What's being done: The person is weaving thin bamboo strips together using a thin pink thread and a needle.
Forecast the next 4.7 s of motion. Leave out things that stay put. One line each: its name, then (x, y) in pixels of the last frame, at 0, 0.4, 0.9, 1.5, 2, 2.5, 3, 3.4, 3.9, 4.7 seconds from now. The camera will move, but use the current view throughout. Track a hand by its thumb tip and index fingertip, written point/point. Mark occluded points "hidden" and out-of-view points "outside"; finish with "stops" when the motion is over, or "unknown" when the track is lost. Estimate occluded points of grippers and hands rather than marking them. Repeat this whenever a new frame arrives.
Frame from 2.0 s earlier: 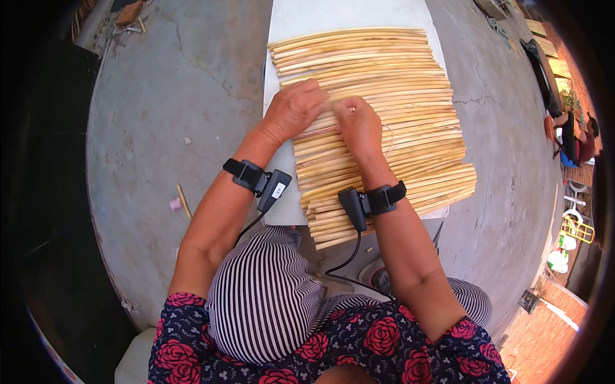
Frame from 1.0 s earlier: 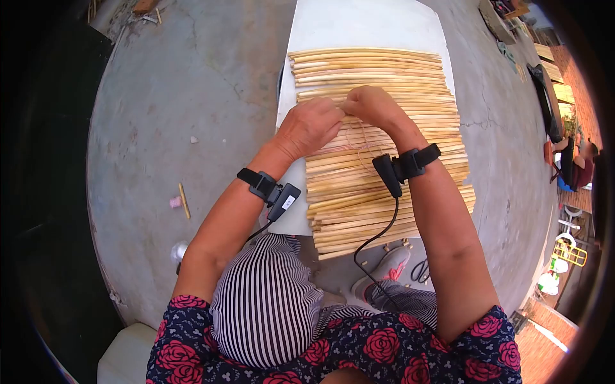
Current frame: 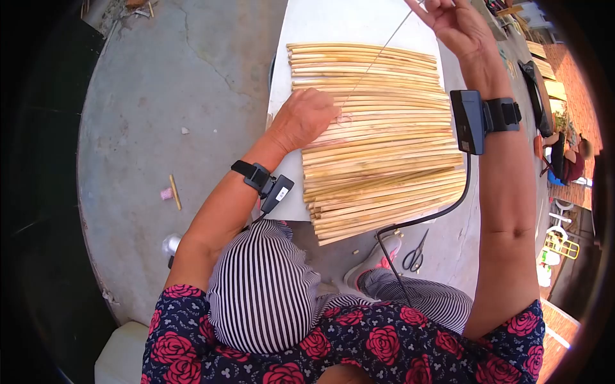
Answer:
sewing needle: (419, 3) (399, 33) (375, 70) (350, 109) (351, 108) (346, 115) (350, 103) (351, 92) (346, 73) (365, 128)
thin pink thread: (379, 55) (407, 57) (397, 120) (410, 136) (407, 136) (408, 140) (408, 136) (368, 131) (361, 118) (357, 129)
left hand: (330, 117)/(338, 111) (335, 110)/(336, 105) (333, 91)/(332, 89) (329, 132)/(334, 117) (333, 141)/(337, 117) (331, 140)/(336, 118) (331, 140)/(334, 116) (331, 140)/(335, 117) (330, 138)/(335, 121) (325, 132)/(329, 114)

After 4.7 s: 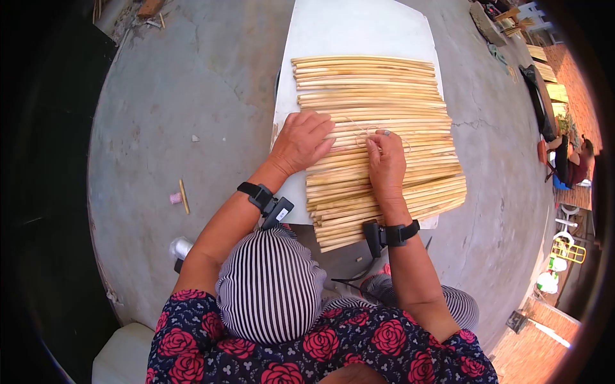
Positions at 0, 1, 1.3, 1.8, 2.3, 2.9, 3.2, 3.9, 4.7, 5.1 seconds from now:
sewing needle: (367, 136) (393, 170) (404, 187) (408, 164) (395, 181) (386, 165) (392, 161) stops
thin pink thread: (359, 137) (373, 183) (382, 233) (381, 198) (375, 193) (368, 182) (370, 187) (369, 181) stops
left hand: (328, 141)/(332, 123) (229, 275)/(234, 269) (200, 271)/(204, 262) outside outside outside outside outside outside outside
right hand: (369, 141)/(371, 139) (396, 174)/(392, 184) (405, 189)/(408, 199) (410, 164)/(417, 164) (396, 184)/(402, 181) (387, 167)/(394, 168) (394, 164)/(399, 169) stops

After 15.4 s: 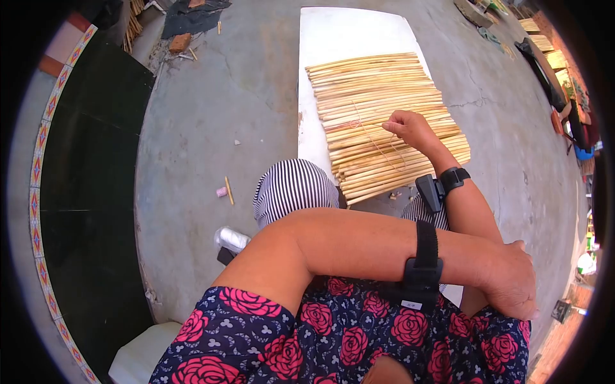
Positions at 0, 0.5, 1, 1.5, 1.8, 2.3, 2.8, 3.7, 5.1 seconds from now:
sewing needle: (381, 124) (386, 119) (390, 114) (423, 134) (446, 142) (384, 94) (374, 114) (399, 69) (360, 109)
thin pink thread: (378, 147) (378, 144) (378, 141) (382, 144) (389, 144) (382, 141) (374, 139) (381, 142) (362, 127)
left hand: (528, 331)/(516, 324) (522, 152)/(508, 146) (295, 46)/(303, 55) (309, 68)/(315, 73) (324, 73)/(330, 78) (336, 91)/(337, 95) (335, 109)/(339, 103) (333, 109)/(337, 101) (332, 100)/(332, 102)
right hand: (384, 126)/(392, 130) (396, 112)/(401, 116) (393, 115)/(398, 114) (433, 140)/(440, 142) (453, 146)/(458, 153) (385, 97)/(387, 104) (374, 116)/(379, 120) (395, 79)/(395, 84) (365, 115)/(365, 113)

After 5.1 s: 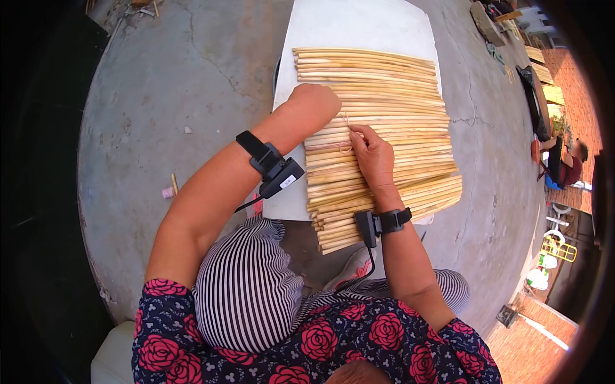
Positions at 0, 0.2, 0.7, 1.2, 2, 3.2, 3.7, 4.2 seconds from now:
thin pink thread: (346, 146) (347, 145) (347, 148) (347, 148) (346, 146) (357, 156) (354, 151) (352, 149)
left hand: (318, 108)/(317, 109) (314, 111)/(317, 111) (296, 107)/(298, 106) (309, 114)/(304, 108) (313, 109)/(303, 108) (312, 113)/(308, 112) (334, 115)/(331, 107) (331, 111)/(329, 111)

